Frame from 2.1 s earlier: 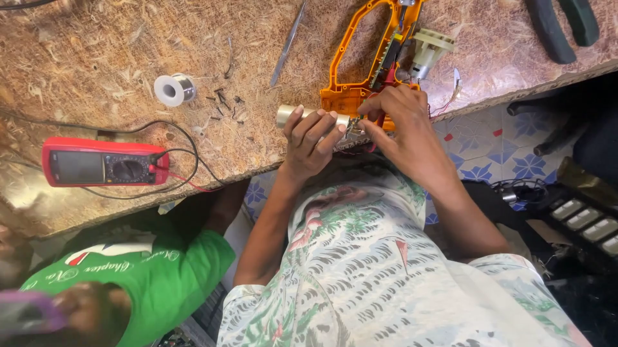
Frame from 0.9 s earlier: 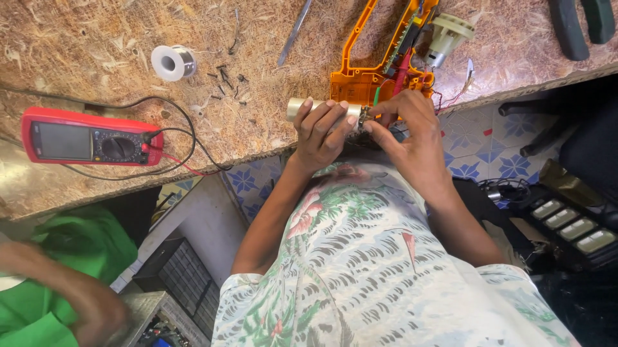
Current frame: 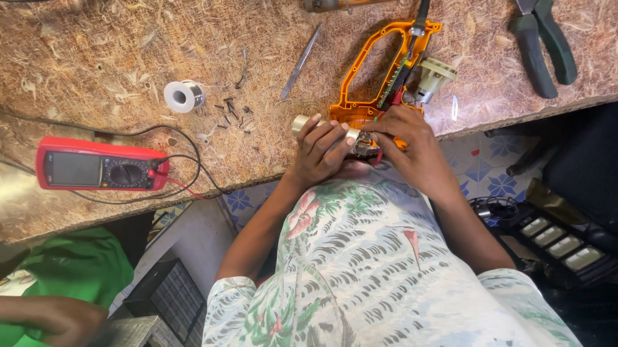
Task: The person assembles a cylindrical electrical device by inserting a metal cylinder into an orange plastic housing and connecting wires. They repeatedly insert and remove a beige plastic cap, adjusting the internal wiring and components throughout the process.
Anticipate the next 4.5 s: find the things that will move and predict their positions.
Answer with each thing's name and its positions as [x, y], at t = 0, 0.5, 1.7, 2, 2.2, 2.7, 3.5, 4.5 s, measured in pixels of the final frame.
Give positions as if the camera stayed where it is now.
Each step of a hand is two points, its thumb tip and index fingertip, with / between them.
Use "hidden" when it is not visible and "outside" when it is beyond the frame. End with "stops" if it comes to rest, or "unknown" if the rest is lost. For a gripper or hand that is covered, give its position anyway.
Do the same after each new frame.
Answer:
right hand: [372, 136]/[364, 130] [368, 131]/[364, 126] [370, 132]/[365, 129] [369, 133]/[366, 129] [369, 132]/[362, 129] [362, 140]/[363, 132] [371, 149]/[366, 131] [360, 145]/[358, 134]

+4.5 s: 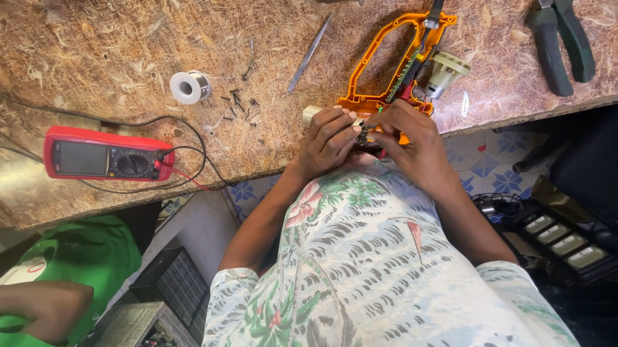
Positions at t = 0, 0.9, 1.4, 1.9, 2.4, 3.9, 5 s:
pale silver heating element tube: [333, 120] [333, 122] [331, 123] [339, 124] [337, 126] [347, 127] [347, 125]
left hand: [360, 134]/[363, 126] [360, 132]/[358, 127] [360, 133]/[355, 126] [364, 133]/[358, 115] [365, 137]/[361, 117] [362, 138]/[363, 109] [361, 133]/[364, 109]
right hand: [368, 133]/[366, 121] [365, 130]/[360, 126] [361, 127]/[357, 123] [368, 140]/[372, 132] [366, 129]/[359, 132] [380, 130]/[380, 123] [367, 133]/[370, 121]

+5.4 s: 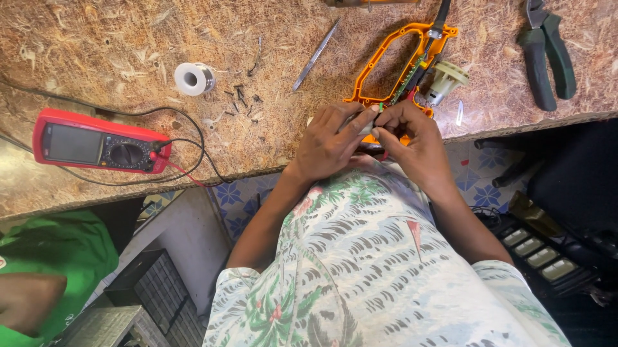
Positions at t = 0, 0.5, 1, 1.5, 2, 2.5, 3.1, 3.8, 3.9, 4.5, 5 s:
pale silver heating element tube: [352, 124] [353, 126] [353, 127] [349, 126] [350, 125] [352, 126] [352, 123] [352, 121] [352, 121] [350, 116] [340, 111]
left hand: [368, 135]/[377, 110] [367, 135]/[373, 110] [366, 137]/[368, 111] [364, 135]/[365, 107] [367, 134]/[369, 110] [365, 137]/[361, 112] [364, 135]/[359, 107] [363, 133]/[361, 105] [363, 133]/[361, 105] [365, 129]/[359, 93] [319, 89]/[339, 80]
right hand: [374, 131]/[377, 121] [374, 129]/[376, 123] [376, 130]/[368, 127] [368, 129]/[369, 127] [372, 131]/[369, 124] [376, 121]/[375, 116] [376, 122]/[373, 113] [373, 121]/[369, 113] [373, 121]/[370, 112] [405, 97]/[399, 84] [371, 109]/[375, 97]

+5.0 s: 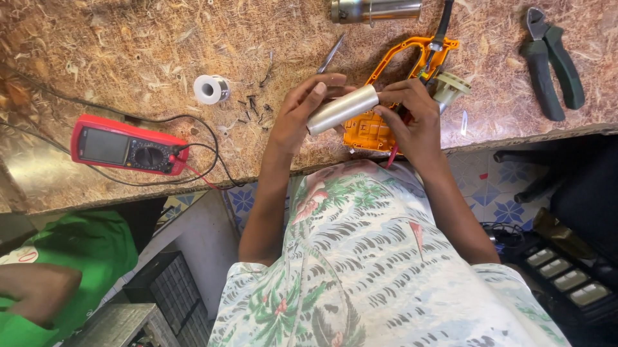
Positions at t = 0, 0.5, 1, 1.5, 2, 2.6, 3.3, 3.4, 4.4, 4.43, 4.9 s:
pale silver heating element tube: [343, 109] [341, 108] [329, 102] [329, 114] [343, 125] [334, 104] [312, 101] [317, 101] [341, 97] stops
shiny steel nozzle barrel: [376, 10] [376, 10] [376, 10] [376, 10] [376, 10] outside [298, 81] [300, 81] [272, 80] stops
left hand: [323, 88]/[343, 80] [299, 105]/[333, 93] [282, 91]/[309, 79] [314, 120]/[320, 99] [328, 132]/[336, 106] [312, 97]/[306, 77] [277, 80]/[309, 68] [281, 77]/[310, 67] [251, 84]/[274, 69] [251, 84]/[274, 69] [257, 84]/[276, 70]
right hand: [374, 107]/[377, 96] [376, 103]/[377, 95] [362, 116]/[368, 110] [460, 77]/[454, 80] [387, 124]/[396, 105] [390, 23]/outside [321, 104]/[310, 66] [318, 114]/[317, 60] [349, 116]/[353, 85] stops

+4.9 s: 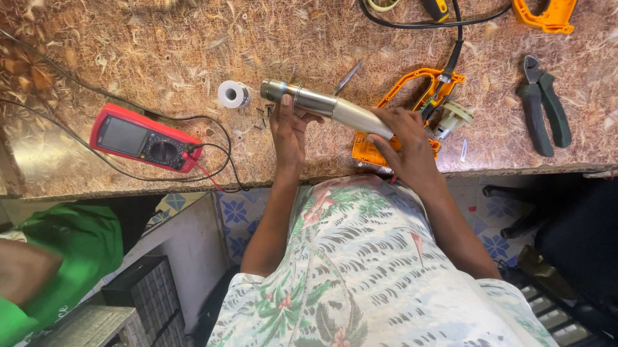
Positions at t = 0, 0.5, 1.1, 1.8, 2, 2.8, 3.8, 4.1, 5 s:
pale silver heating element tube: [364, 120] [365, 121] [366, 128] [370, 128] [373, 128] [363, 129] hidden hidden hidden
shiny steel nozzle barrel: [299, 98] [301, 100] [303, 109] [313, 113] [325, 116] [317, 117] [331, 121] [331, 123] [330, 126]
left hand: [282, 99]/[299, 89] [286, 101]/[296, 88] [271, 89]/[283, 93] [281, 95]/[294, 96] [298, 101]/[310, 102] [284, 99]/[301, 97] [293, 107]/[309, 102] [293, 106]/[308, 103] [289, 111]/[304, 109]
right hand: [367, 136]/[372, 110] [370, 138]/[372, 111] [362, 142]/[368, 114] [367, 142]/[371, 114] [363, 144]/[367, 117] [370, 141]/[376, 123] [365, 139]/[370, 121] [366, 141]/[371, 123] [424, 125]/[432, 109]

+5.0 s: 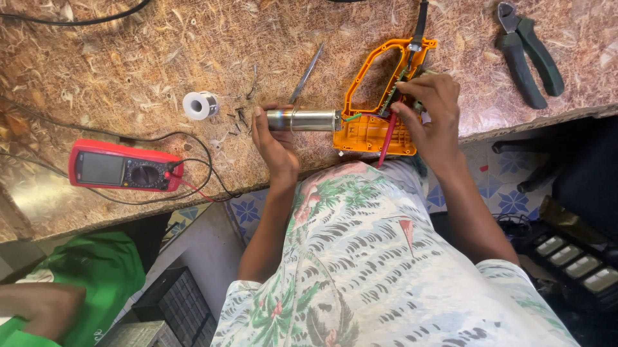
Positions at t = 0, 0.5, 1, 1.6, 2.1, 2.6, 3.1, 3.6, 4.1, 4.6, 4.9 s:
shiny steel nozzle barrel: [302, 120] [310, 130] [315, 127] [326, 126] [342, 123] [343, 125] [339, 113] [289, 82] [287, 74] [289, 80] [287, 81]
orange housing half with wiring and cord: [382, 102] [382, 102] [382, 102] [382, 102] [382, 102] [382, 102] [390, 89] [352, 88] [351, 81] [347, 88] [347, 88]
small motor with beige plastic fan cap: [425, 81] [425, 81] [425, 81] [425, 81] [425, 81] [425, 81] [425, 81] [387, 99] [399, 92] [390, 94] [362, 96]
left hand: [256, 114]/[272, 108] [270, 121]/[271, 98] [274, 118]/[282, 101] [281, 116]/[299, 107] [305, 110]/[310, 101] [314, 111]/[311, 103] [312, 97]/[311, 91] [258, 60]/[255, 46] [264, 50]/[261, 38] [262, 62]/[261, 50] [259, 62]/[259, 51]
right hand: [394, 104]/[399, 86] [397, 109]/[400, 98] [427, 100]/[422, 93] [428, 93]/[423, 89] [430, 91]/[425, 88] [430, 91]/[424, 88] [422, 94]/[417, 91] [355, 131]/[353, 124] [375, 103]/[403, 92] [373, 112]/[381, 110] [347, 118]/[372, 92]

